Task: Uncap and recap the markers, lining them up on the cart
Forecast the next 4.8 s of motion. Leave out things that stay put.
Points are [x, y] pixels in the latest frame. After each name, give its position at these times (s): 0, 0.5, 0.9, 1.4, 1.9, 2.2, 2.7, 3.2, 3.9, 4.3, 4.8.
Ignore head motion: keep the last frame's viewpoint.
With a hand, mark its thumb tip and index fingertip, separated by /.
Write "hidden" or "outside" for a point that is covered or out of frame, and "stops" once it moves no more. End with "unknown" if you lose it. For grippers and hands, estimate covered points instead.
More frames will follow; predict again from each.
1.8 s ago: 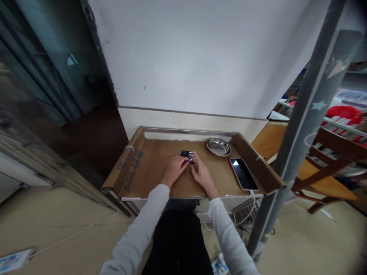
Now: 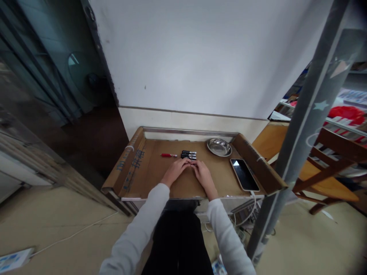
black marker: [189, 163] [189, 161] [187, 164] [171, 158] [169, 156] [169, 157] [167, 163] stops
left hand: [189, 165]/[191, 163] [188, 165]/[191, 161] [190, 165]/[190, 164] [178, 158]/[177, 157] [174, 157]/[175, 154] [177, 158]/[179, 154] [186, 163]/[187, 161] [186, 163]/[188, 161] [187, 162]/[188, 162] [189, 163]/[191, 161] [190, 165]/[190, 163]
right hand: [194, 166]/[191, 164] [200, 163]/[198, 163] [198, 164]/[196, 164] [195, 166]/[194, 154] [198, 166]/[195, 160] [197, 165]/[195, 162] [196, 164]/[195, 163] [195, 163]/[195, 163] [195, 163]/[194, 162] [192, 164]/[191, 162] [200, 162]/[199, 162]

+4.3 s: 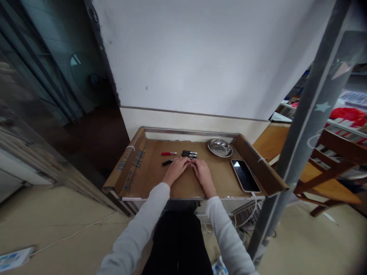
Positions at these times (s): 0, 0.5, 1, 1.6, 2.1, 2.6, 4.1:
black marker: [189, 160] [187, 163] [189, 162] [189, 161] [187, 160] [175, 161] [168, 157]
left hand: [189, 164]/[191, 162] [191, 165]/[190, 163] [189, 164]/[190, 162] [190, 164]/[191, 159] [189, 162]/[190, 159] [182, 163]/[181, 162] [189, 159]/[191, 158]
right hand: [193, 164]/[191, 162] [201, 162]/[200, 163] [194, 164]/[192, 162] [197, 163]/[195, 161] [198, 162]/[197, 160] [196, 164]/[196, 154] [199, 160]/[198, 160]

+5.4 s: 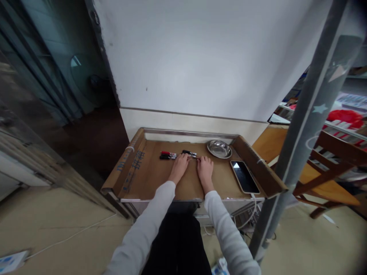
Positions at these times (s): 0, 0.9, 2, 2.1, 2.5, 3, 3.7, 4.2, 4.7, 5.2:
black marker: [191, 157] [191, 158] [189, 158] [186, 157] [169, 160] stops
black marker: [190, 153] [190, 153] [190, 153] [190, 153] [190, 153] [190, 153] [190, 153] [190, 153] [191, 162] [176, 161]
left hand: [189, 160]/[191, 160] [190, 159]/[191, 158] [191, 160]/[191, 159] [188, 160]/[188, 158] [173, 163]/[173, 160] [181, 161]/[184, 159] [189, 157]/[189, 157] [191, 156]/[193, 152] [189, 164]/[190, 162] [178, 163]/[179, 161]
right hand: [199, 160]/[199, 160] [198, 160]/[196, 159] [196, 162]/[193, 155] [194, 163]/[192, 152] [197, 160]/[194, 154] [195, 159]/[194, 157] [196, 158]/[196, 157] [197, 159]/[195, 159] [200, 163]/[199, 163] [194, 167]/[196, 155]

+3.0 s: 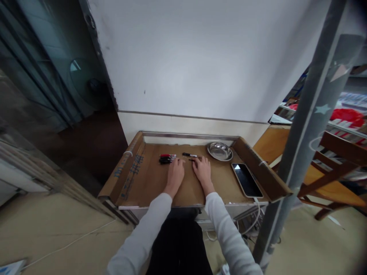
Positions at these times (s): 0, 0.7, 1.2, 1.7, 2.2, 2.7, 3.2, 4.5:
black marker: [190, 155] [190, 155] [190, 156] [191, 165] [175, 164] [168, 166] [169, 167] [192, 160]
left hand: [180, 165]/[184, 162] [189, 160]/[189, 160] [191, 159]/[193, 155] [189, 167]/[190, 166] [178, 167]/[178, 165] [181, 176]/[184, 175] [175, 174]/[177, 171] [195, 162]/[195, 157]
right hand: [195, 162]/[194, 160] [196, 161]/[196, 160] [197, 162]/[195, 162] [201, 167]/[199, 167] [194, 171]/[196, 158] [197, 176]/[196, 168] [197, 177]/[196, 170] [189, 159]/[186, 160]

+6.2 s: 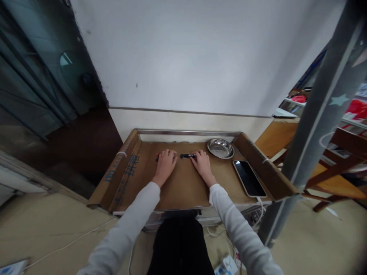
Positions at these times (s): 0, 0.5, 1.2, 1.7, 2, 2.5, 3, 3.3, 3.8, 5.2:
black marker: [163, 162] [163, 162] [163, 162] [163, 162] [163, 162] [163, 162] [163, 162] [163, 162] [163, 162] [177, 167]
black marker: [161, 160] [169, 164] [189, 161] [179, 158] [186, 162] [191, 163] [188, 161] [190, 162] [190, 160] [189, 158]
left hand: [175, 158]/[175, 155] [168, 168]/[168, 165] [188, 160]/[188, 152] [172, 152]/[169, 151] [184, 162]/[184, 160] [183, 179]/[185, 176] [184, 177]/[185, 177] [188, 171]/[187, 171] [185, 162]/[186, 162] [174, 168]/[176, 165]
right hand: [193, 158]/[192, 155] [183, 164]/[180, 161] [188, 161]/[186, 159] [191, 164]/[188, 162] [198, 160]/[196, 158] [195, 180]/[192, 177] [188, 165]/[184, 164] [192, 173]/[189, 169] [199, 166]/[197, 164] [192, 157]/[190, 156]

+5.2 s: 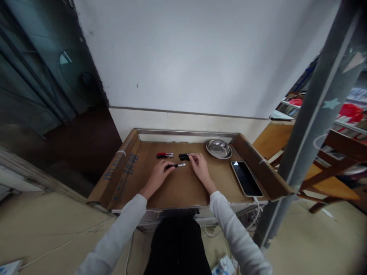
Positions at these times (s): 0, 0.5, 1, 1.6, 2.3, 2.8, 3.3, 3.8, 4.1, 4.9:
black marker: [165, 157] [165, 157] [165, 157] [165, 157] [166, 156] [178, 165] [186, 164] [184, 171] [185, 163] [187, 162]
black marker: [176, 166] [189, 163] [186, 167] [188, 161] [185, 159] stops
left hand: [173, 167]/[175, 165] [187, 158]/[186, 154] [182, 168]/[181, 166] [182, 167]/[184, 164] [169, 158]/[171, 155] [177, 167]/[179, 164] [181, 160]/[181, 156] [177, 174]/[176, 172] [179, 163]/[180, 162] [183, 163]/[183, 162]
right hand: [191, 157]/[189, 156] [189, 161]/[186, 161] [197, 167]/[195, 162] [192, 169]/[190, 168] [195, 164]/[194, 163] [186, 161]/[182, 159] [188, 162]/[185, 163] [198, 165]/[197, 162] [186, 170]/[182, 167] [195, 165]/[194, 162]

